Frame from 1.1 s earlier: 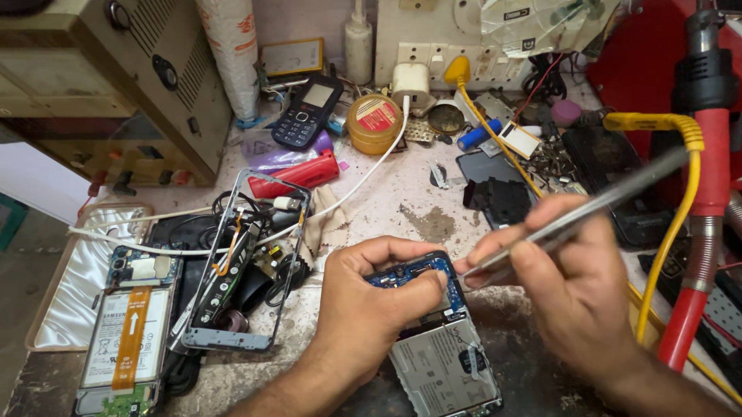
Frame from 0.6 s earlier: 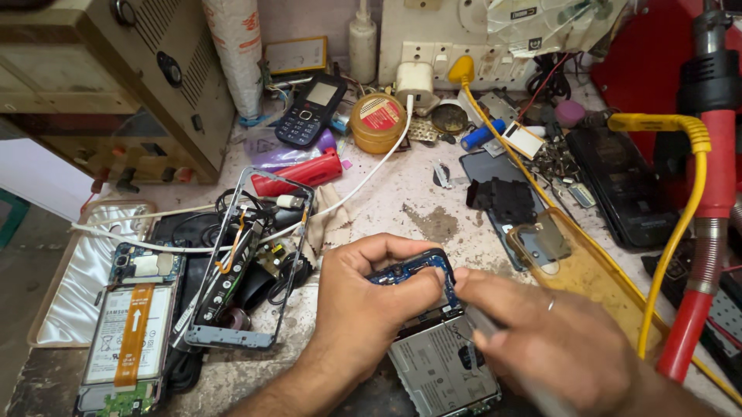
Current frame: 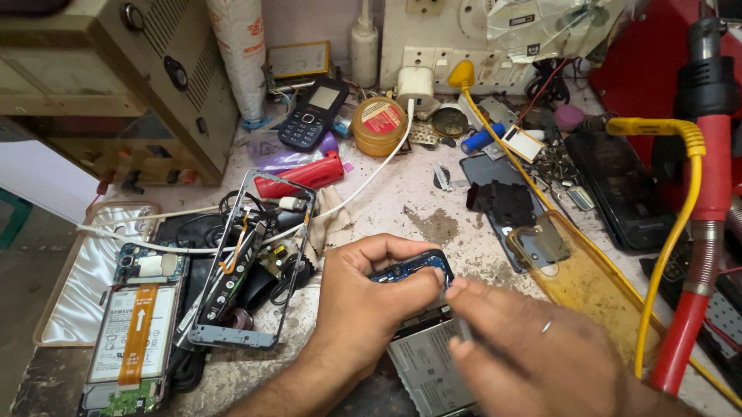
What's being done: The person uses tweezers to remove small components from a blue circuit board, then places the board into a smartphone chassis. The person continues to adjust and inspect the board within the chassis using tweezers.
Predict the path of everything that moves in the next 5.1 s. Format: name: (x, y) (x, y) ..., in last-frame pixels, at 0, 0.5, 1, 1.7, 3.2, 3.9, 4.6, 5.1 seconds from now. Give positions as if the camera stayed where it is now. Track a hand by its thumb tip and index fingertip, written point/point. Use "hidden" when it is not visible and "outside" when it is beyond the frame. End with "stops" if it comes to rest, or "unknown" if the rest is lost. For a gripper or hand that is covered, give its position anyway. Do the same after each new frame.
metal tweezers: (470, 345) (606, 253) (605, 206) (614, 250) (558, 223) (555, 207) (527, 219) (532, 215)
opened smartphone with blue circuit board: (427, 336) (440, 331) (442, 331) (447, 327) (463, 337) (466, 337) (455, 328) (462, 328)
left hand: (437, 273)/(438, 258) (450, 276)/(452, 254) (447, 285)/(457, 249) (453, 287)/(461, 250) (478, 300)/(462, 273) (483, 299)/(470, 276) (426, 261)/(448, 250) (409, 241)/(419, 235)
right hand: (463, 351)/(480, 341) (531, 265)/(558, 237) (571, 227)/(567, 200) (530, 254)/(573, 235) (513, 282)/(492, 268) (501, 273)/(496, 270) (483, 279)/(468, 254) (495, 276)/(484, 253)

